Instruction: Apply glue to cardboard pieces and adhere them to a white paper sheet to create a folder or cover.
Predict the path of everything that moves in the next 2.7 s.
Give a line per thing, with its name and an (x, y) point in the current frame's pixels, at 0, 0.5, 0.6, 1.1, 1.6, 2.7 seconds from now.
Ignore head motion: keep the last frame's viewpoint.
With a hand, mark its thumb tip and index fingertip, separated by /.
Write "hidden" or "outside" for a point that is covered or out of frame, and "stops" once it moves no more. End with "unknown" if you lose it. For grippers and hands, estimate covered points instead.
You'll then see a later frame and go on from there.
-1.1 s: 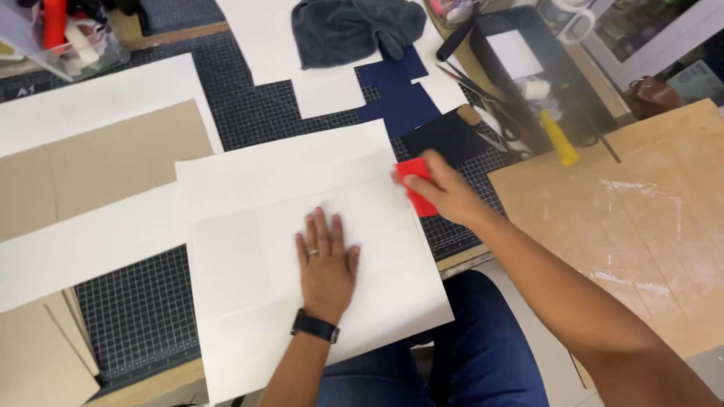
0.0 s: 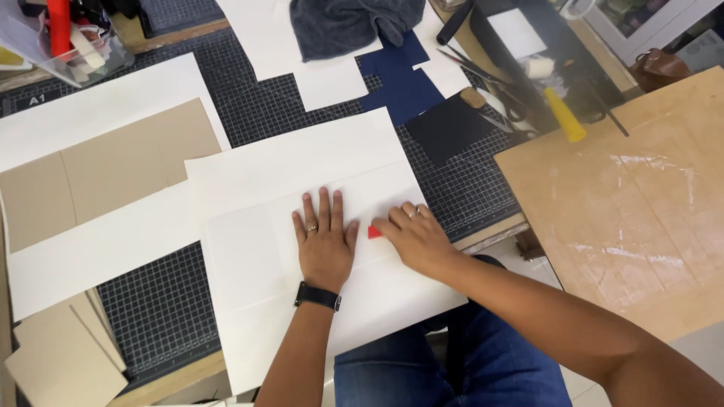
red plastic scraper: (382, 230) (376, 215) (379, 234) (384, 246) (384, 238) (352, 169)
right hand: (385, 231)/(377, 226) (381, 220)/(372, 210) (384, 234)/(376, 225) (386, 243)/(380, 236) (389, 239)/(382, 231) (374, 173)/(351, 159)

